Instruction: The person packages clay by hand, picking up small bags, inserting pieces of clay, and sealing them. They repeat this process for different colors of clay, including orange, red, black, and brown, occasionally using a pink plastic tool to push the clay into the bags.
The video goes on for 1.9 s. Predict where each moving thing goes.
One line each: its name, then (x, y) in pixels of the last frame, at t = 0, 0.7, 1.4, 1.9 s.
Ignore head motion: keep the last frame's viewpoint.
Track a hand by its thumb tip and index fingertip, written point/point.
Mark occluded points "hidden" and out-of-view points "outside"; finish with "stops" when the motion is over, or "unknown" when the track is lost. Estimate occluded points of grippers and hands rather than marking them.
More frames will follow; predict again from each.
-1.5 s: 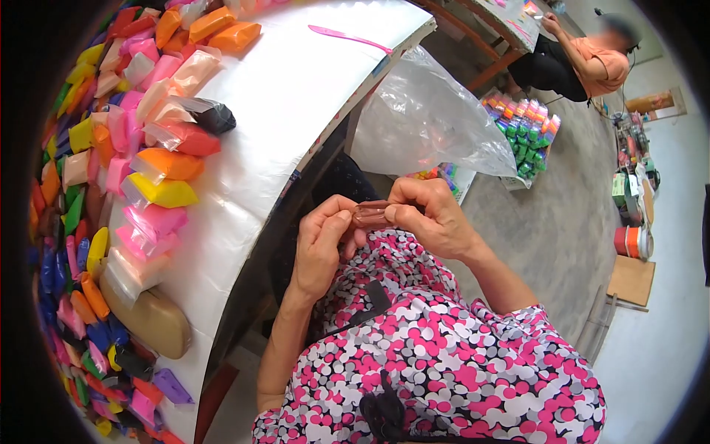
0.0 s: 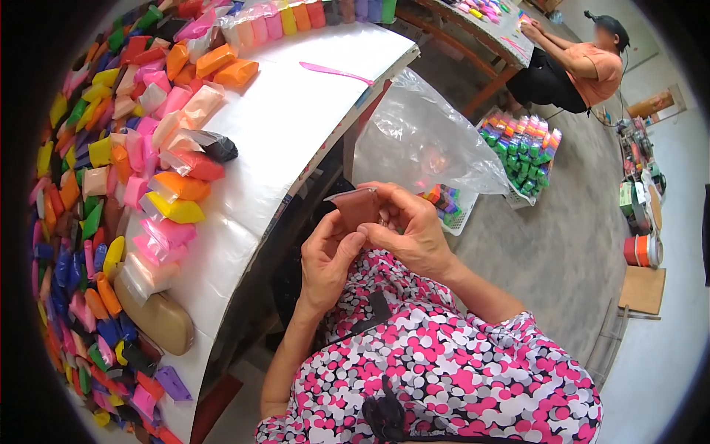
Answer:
brown clay in a small clear bag: (357, 209) (361, 222) (256, 97) (232, 134)
left hand: (358, 233)/(358, 207) (348, 226)/(347, 202) (220, 187)/(212, 153) (219, 153)/(193, 107)
right hand: (362, 229)/(362, 193) (367, 231)/(363, 199) (255, 112)/(262, 92) (243, 136)/(225, 110)

